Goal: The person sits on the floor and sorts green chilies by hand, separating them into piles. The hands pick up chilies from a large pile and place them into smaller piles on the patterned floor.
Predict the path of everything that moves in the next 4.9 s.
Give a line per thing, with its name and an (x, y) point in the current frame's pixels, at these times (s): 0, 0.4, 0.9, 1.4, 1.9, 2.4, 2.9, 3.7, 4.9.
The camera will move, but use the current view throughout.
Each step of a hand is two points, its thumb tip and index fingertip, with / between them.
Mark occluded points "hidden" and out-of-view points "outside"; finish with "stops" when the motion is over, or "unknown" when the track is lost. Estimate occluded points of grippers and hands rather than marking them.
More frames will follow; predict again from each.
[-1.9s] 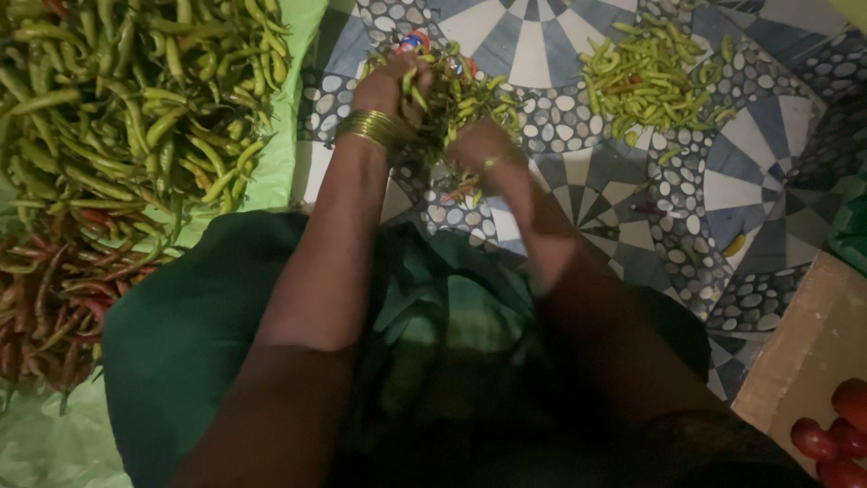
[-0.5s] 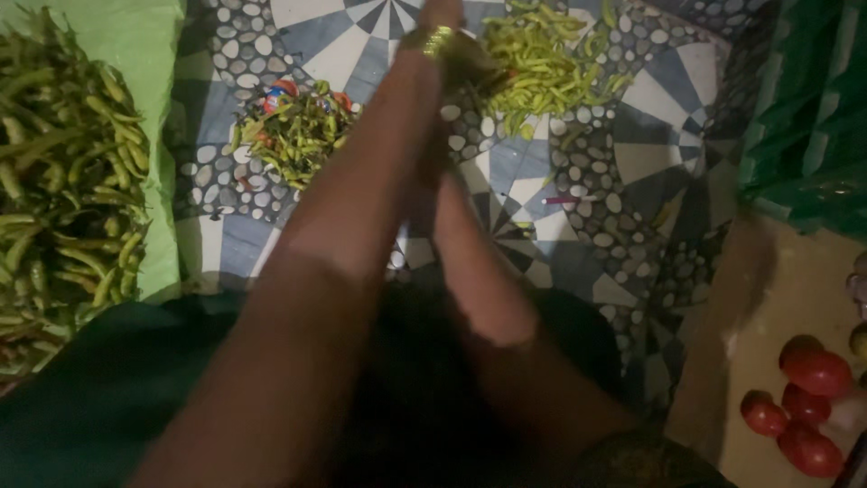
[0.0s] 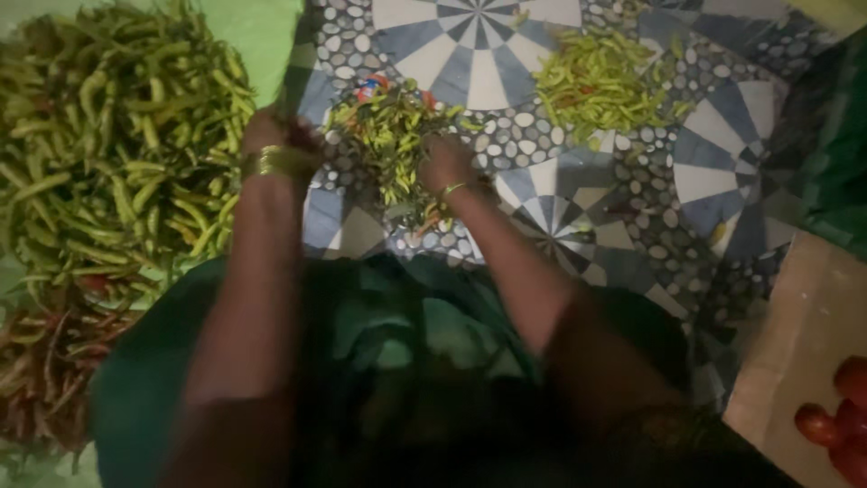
small heap of mixed chilies and stems: (396, 142) (388, 163) stops
handful of green chilies: hidden hidden (438, 138) (424, 139) (408, 110) (374, 98) (409, 134) (385, 113) (403, 130)
left hand: (279, 104)/(296, 115) (314, 73)/(329, 82) (434, 144)/(436, 144) (418, 140)/(429, 146) (417, 115)/(416, 108) (391, 84)/(390, 96) (417, 139)/(416, 136) (404, 116)/(404, 105) (422, 137)/(425, 132)
right hand: (431, 160)/(428, 141) (474, 123)/(466, 111) (458, 145)/(454, 135) (432, 129)/(433, 129) (473, 141)/(471, 140) (452, 169)/(450, 154) (435, 135)/(443, 135) (433, 117)/(431, 118) (425, 125)/(422, 126)

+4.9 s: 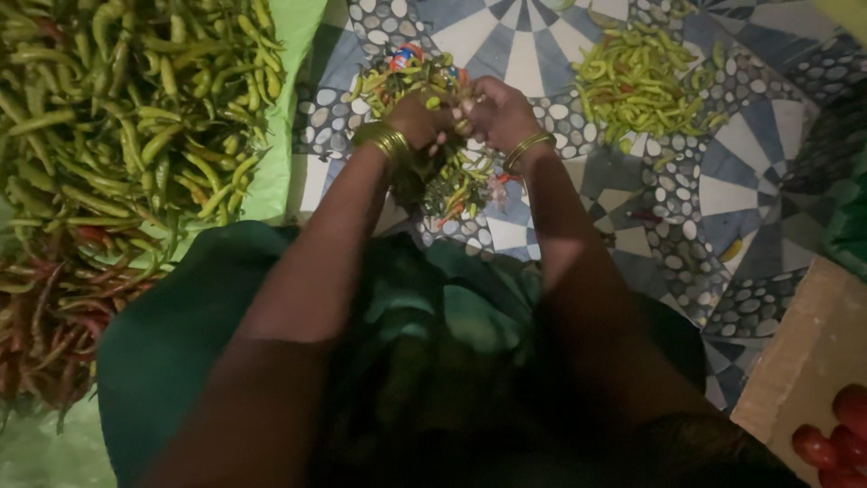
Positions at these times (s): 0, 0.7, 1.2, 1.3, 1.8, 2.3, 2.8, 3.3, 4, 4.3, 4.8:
handful of green chilies: (439, 104) (426, 80) (413, 77) (417, 82) (427, 98) (351, 66) (409, 86) (424, 92) (407, 76) (421, 93) (432, 103)
left hand: (457, 114)/(459, 110) (444, 95)/(440, 97) (445, 88)/(434, 83) (445, 92)/(441, 90) (448, 103)/(451, 115) (372, 57)/(373, 65) (431, 89)/(426, 87) (443, 102)/(441, 98) (427, 90)/(429, 95) (443, 109)/(441, 103) (452, 127)/(442, 129)
right hand: (465, 102)/(461, 103) (494, 123)/(488, 122) (501, 121)/(498, 118) (497, 113)/(492, 106) (483, 102)/(468, 90) (465, 126)/(456, 124) (456, 106)/(457, 102) (462, 104)/(457, 95) (460, 141)/(477, 139) (464, 109)/(470, 121) (453, 100)/(455, 106)

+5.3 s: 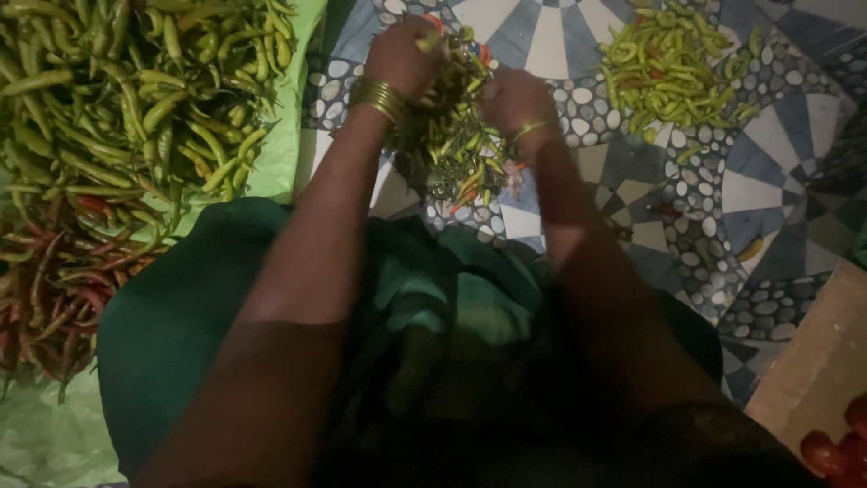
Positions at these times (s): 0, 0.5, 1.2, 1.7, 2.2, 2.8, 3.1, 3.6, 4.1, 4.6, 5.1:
small heap of mixed chilies and stems: (451, 119) (440, 107) (452, 119) (463, 98) (460, 120) stops
handful of green chilies: (425, 43) (354, 32) (401, 44) (384, 40) (445, 83) (429, 64) (425, 58) (428, 62) (435, 60) (447, 60) (417, 58)
left hand: (433, 52)/(431, 41) (382, 28)/(379, 16) (424, 53)/(425, 46) (416, 31)/(411, 43) (466, 101)/(455, 92) (447, 101)/(445, 96) (444, 82)/(440, 79) (445, 79)/(441, 78) (456, 69)/(453, 65) (457, 52)/(457, 52) (433, 77)/(432, 72)
right hand: (476, 103)/(478, 97) (476, 98)/(468, 95) (460, 88)/(463, 92) (435, 148)/(438, 134) (475, 72)/(480, 66) (491, 118)/(487, 116) (487, 121)/(485, 121) (475, 98)/(485, 88) (471, 80)/(470, 71) (479, 55)/(476, 44) (520, 62)/(498, 61)

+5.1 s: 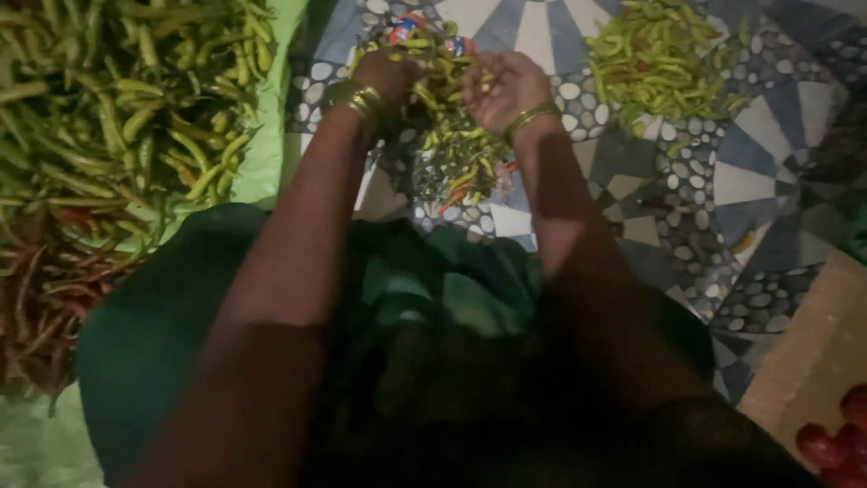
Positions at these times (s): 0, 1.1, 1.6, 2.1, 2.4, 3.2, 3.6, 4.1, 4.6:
handful of green chilies: hidden hidden hidden hidden (452, 101) (438, 97) (431, 95) (429, 49) (439, 87)
left hand: (418, 75)/(417, 70) (260, 13)/(317, 31) (334, 24)/(357, 34) (431, 85)/(438, 93) (461, 113)/(458, 120) (428, 103)/(431, 103) (457, 101)/(449, 102) (439, 66)/(433, 55) (424, 89)/(421, 97)
right hand: (504, 58)/(482, 57) (559, 80)/(554, 75) (512, 111)/(516, 112) (490, 100)/(498, 92) (461, 91)/(465, 92) (484, 122)/(490, 126) (458, 117)/(461, 118) (459, 116)/(463, 107) (448, 107)/(448, 104)

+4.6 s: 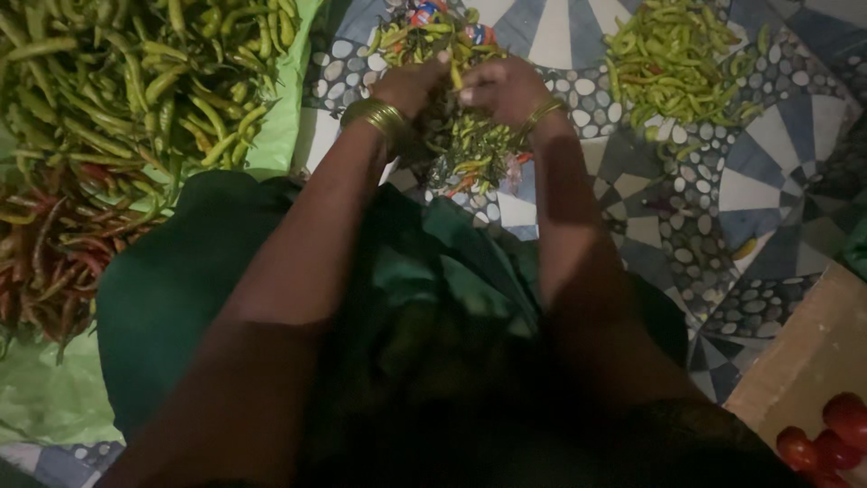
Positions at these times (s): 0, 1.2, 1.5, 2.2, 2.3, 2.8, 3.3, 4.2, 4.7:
small heap of mixed chilies and stems: (461, 115) (473, 108) (489, 120) (486, 124) (486, 124) (486, 124) (486, 124) (486, 124) (491, 107)
handful of green chilies: (454, 75) hidden hidden (485, 84) (484, 81) (480, 48) (448, 92) (468, 86) hidden
left hand: (438, 76)/(435, 84) outside/(380, 2) (433, 40)/(441, 40) (476, 66)/(477, 63) (477, 68)/(481, 67) (482, 56)/(476, 54) (450, 72)/(455, 73) (482, 91)/(481, 88) (406, 49)/(414, 63)
right hand: (462, 94)/(461, 92) (500, 104)/(495, 94) (537, 121)/(542, 97) (493, 98)/(487, 91) (486, 98)/(481, 100) (494, 137)/(504, 135) (501, 107)/(502, 101) (496, 79)/(501, 77) (477, 162)/(516, 126)

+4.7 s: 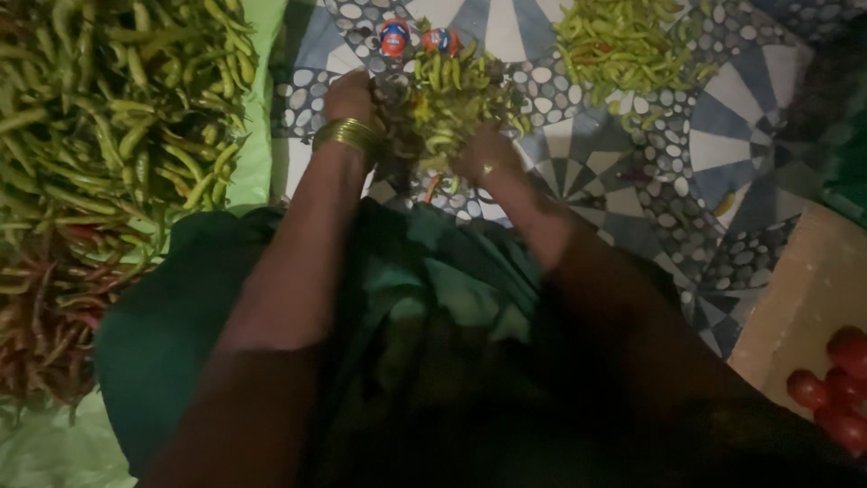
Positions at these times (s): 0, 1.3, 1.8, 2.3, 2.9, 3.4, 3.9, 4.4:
small heap of mixed chilies and stems: (450, 108) (427, 84) (427, 84) (427, 84) (428, 89) (430, 93) (449, 78) (427, 94)
handful of green chilies: hidden (429, 98) (423, 123) (426, 126) (404, 95) (398, 85) (408, 89) (349, 65)
left hand: (362, 68)/(373, 80) (429, 100)/(430, 110) (439, 103)/(433, 114) (445, 107)/(417, 129) (409, 71)/(412, 90) (409, 77)/(410, 94) (403, 51)/(407, 75) (385, 58)/(382, 63)
right hand: (449, 165)/(481, 124) (457, 112)/(457, 101) (442, 107)/(443, 107) (441, 106)/(444, 112) (451, 76)/(442, 62) (449, 54)/(461, 54) (450, 115)/(459, 114) (461, 99)/(455, 96)

